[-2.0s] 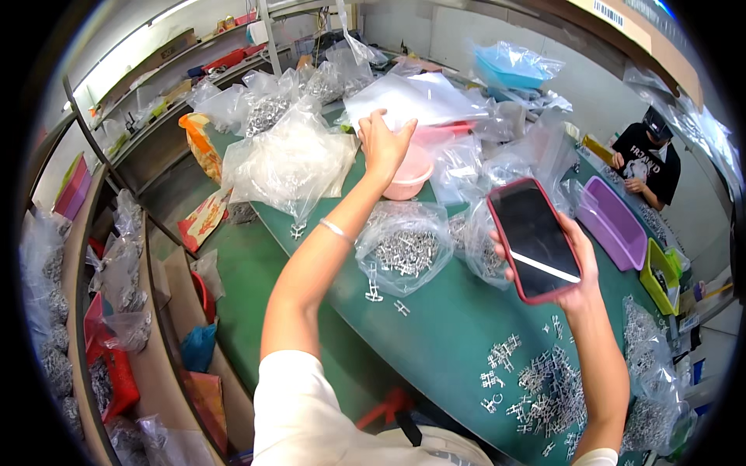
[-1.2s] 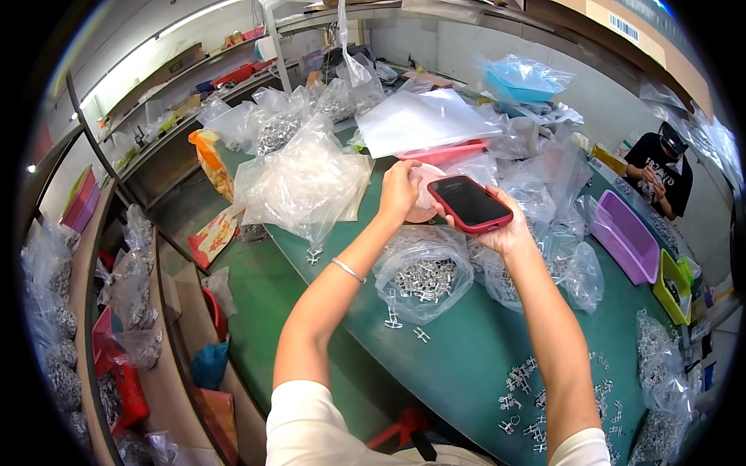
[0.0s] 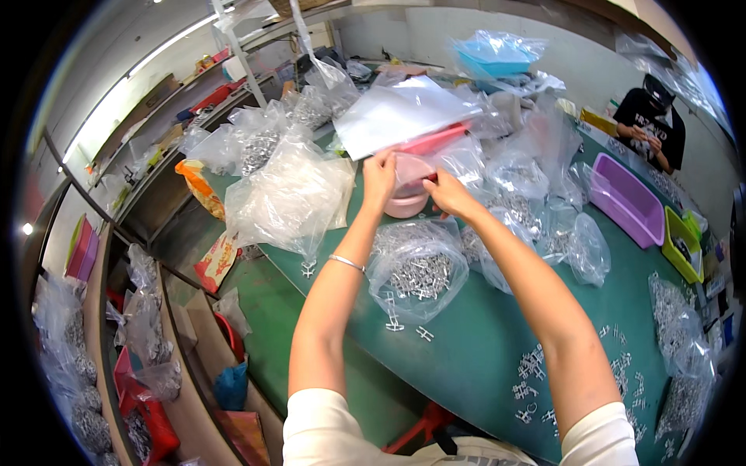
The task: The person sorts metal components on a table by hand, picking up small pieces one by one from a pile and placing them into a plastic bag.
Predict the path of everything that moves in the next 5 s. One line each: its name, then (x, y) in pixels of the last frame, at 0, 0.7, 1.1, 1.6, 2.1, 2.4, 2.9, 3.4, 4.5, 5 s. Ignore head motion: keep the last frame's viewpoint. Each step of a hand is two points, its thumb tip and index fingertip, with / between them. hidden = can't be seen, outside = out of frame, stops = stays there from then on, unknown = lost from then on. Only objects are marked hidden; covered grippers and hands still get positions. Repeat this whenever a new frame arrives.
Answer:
small single metal clip: hidden hidden hidden hidden (541, 388) (539, 392) (504, 359) (467, 324) stops
left hand: (392, 154)/(397, 149) (373, 149)/(358, 137) (520, 394)/(533, 377) (523, 390)/(527, 385) (537, 386)/(549, 379) (542, 387)/(550, 381) (479, 365)/(483, 356) (455, 332)/(466, 317) (561, 392)/(576, 389) (585, 390)/(600, 378)
right hand: (424, 181)/(430, 171) (557, 396)/(566, 368) (593, 403)/(594, 393) (588, 423)/(599, 405) (565, 425)/(574, 405) (589, 420)/(594, 413) (613, 416)/(629, 398) (579, 433)/(588, 416) (604, 415)/(614, 403) (616, 409)/(624, 399)

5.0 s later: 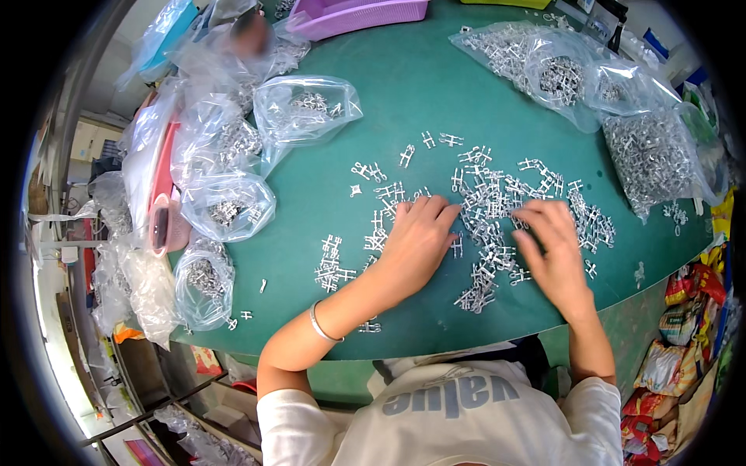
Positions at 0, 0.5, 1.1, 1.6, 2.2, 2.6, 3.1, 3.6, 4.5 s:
tangled cluster of metal clips: hidden hidden hidden hidden hidden hidden hidden (574, 232) (574, 248)
left hand: (449, 237)/(457, 211) (425, 237)/(426, 212) (417, 237)/(422, 218) (426, 243)/(436, 231) (452, 237)/(456, 221) (521, 235)/(541, 202) (508, 232)/(530, 207) (516, 254)/(534, 233) (562, 256)/(570, 240)
right hand: (519, 235)/(521, 215) (537, 222)/(533, 229) (524, 233)/(529, 208) (584, 246)/(577, 229) (572, 220)/(578, 208) (589, 245)/(600, 225) (582, 246)/(589, 233) (576, 239)/(582, 229) (582, 252)/(578, 241)

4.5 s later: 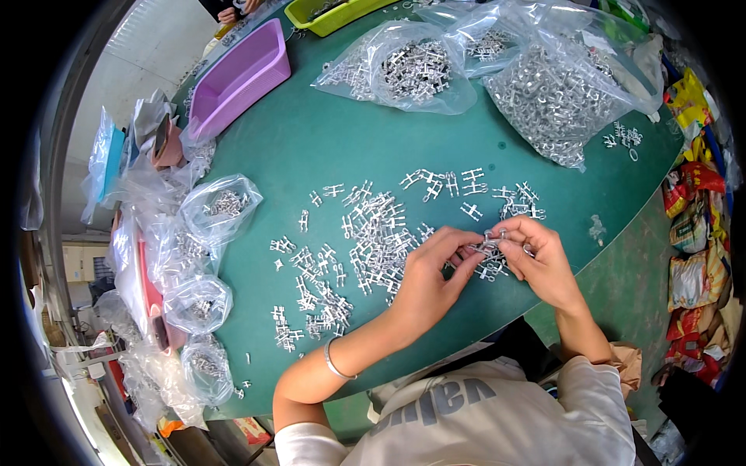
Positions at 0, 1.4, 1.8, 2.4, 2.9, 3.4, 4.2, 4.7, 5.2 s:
tangled cluster of metal clips: (487, 243) (488, 268) (495, 274) hidden hidden hidden hidden hidden hidden
small bunch of metal clips: (520, 203) (520, 203) (520, 203) (522, 211) (528, 213) (575, 211) (586, 239) hidden hidden
left hand: (476, 258)/(479, 238) (472, 270)/(476, 273) (479, 280)/(478, 279) (421, 236)/(421, 223) (463, 243)/(471, 221) (476, 224)/(482, 207) (432, 309)/(459, 282) (360, 334)/(360, 312) (358, 352)/(351, 334)
right hand: (499, 244)/(492, 234) (495, 253)/(491, 256) (504, 250)/(506, 251) (532, 219)/(531, 194) (527, 218)/(525, 198) (586, 186)/(573, 201) (588, 203)/(571, 214) (663, 53)/(646, 35) (604, 122)/(602, 104)

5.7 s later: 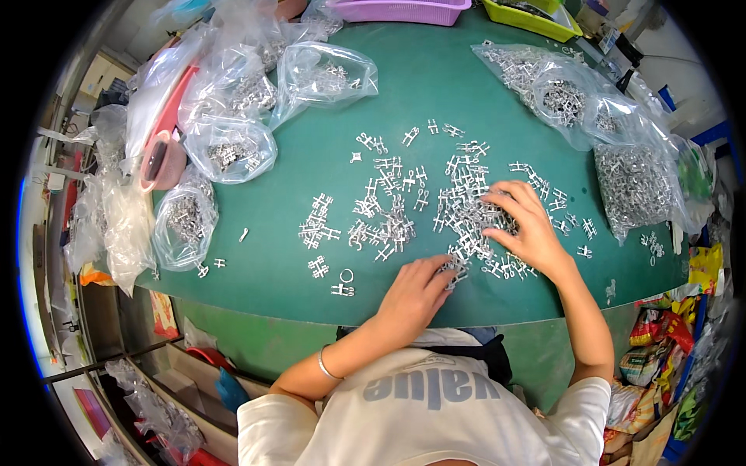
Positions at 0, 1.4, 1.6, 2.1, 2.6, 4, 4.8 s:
left hand: (444, 293)/(452, 271) (381, 265)/(385, 237) (382, 268)/(383, 238) (436, 278)/(441, 246) (440, 298)/(451, 295) (364, 266)/(373, 241) (347, 250)/(352, 235)
right hand: (488, 235)/(489, 198) (453, 259)/(444, 243) (480, 239)/(475, 228) (467, 254)/(458, 249) (454, 223)/(455, 196) (422, 245)/(415, 224) (434, 179)/(431, 167)

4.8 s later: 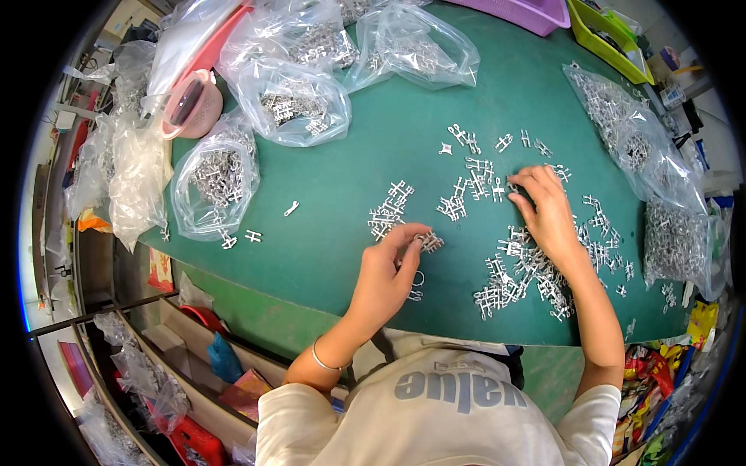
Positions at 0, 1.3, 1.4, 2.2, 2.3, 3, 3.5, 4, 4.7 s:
handful of metal clips: hidden (542, 189) (541, 187) (535, 172) (531, 160) (512, 136) (511, 128) (520, 140) (531, 215)
left hand: (418, 248)/(424, 232) (381, 256)/(385, 243) (378, 260)/(378, 245) (391, 264)/(391, 240) (391, 264)/(392, 242) (388, 261)/(396, 249) (382, 262)/(390, 251) (385, 258)/(403, 245) (394, 259)/(420, 236)
right hand: (516, 193)/(517, 179) (556, 172)/(539, 175) (527, 175)/(514, 177) (544, 141)/(536, 150) (524, 138)/(513, 146) (494, 105)/(489, 105) (512, 104)/(492, 109) (511, 146)/(514, 129) (528, 165)/(526, 206)

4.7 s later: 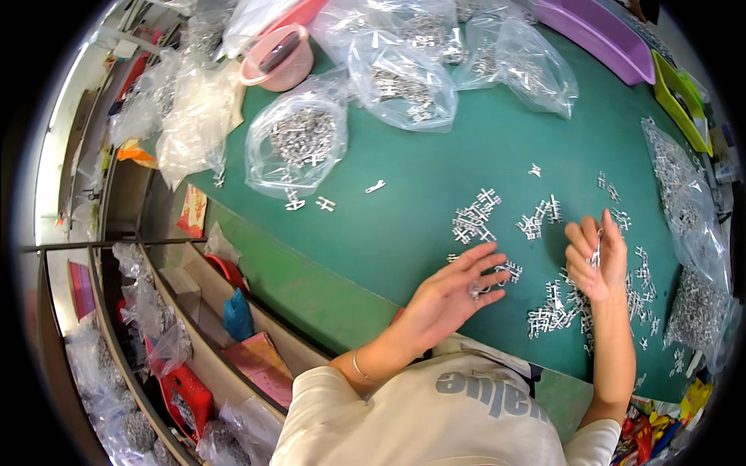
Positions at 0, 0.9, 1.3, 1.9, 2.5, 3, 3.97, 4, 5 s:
handful of metal clips: (596, 253) (538, 310) (547, 319) (548, 339) (549, 359) (533, 368) (536, 359) stops
left hand: (473, 263)/(494, 247) (499, 303)/(501, 277) (506, 312)/(515, 289) (503, 313)/(512, 296) (554, 329)/(565, 337) (554, 357)/(565, 358) (564, 332)/(572, 339) (564, 334)/(573, 339) (567, 326)/(575, 338)
right hand: (603, 207)/(594, 244) (509, 311)/(516, 292) (529, 317)/(529, 301) unknown

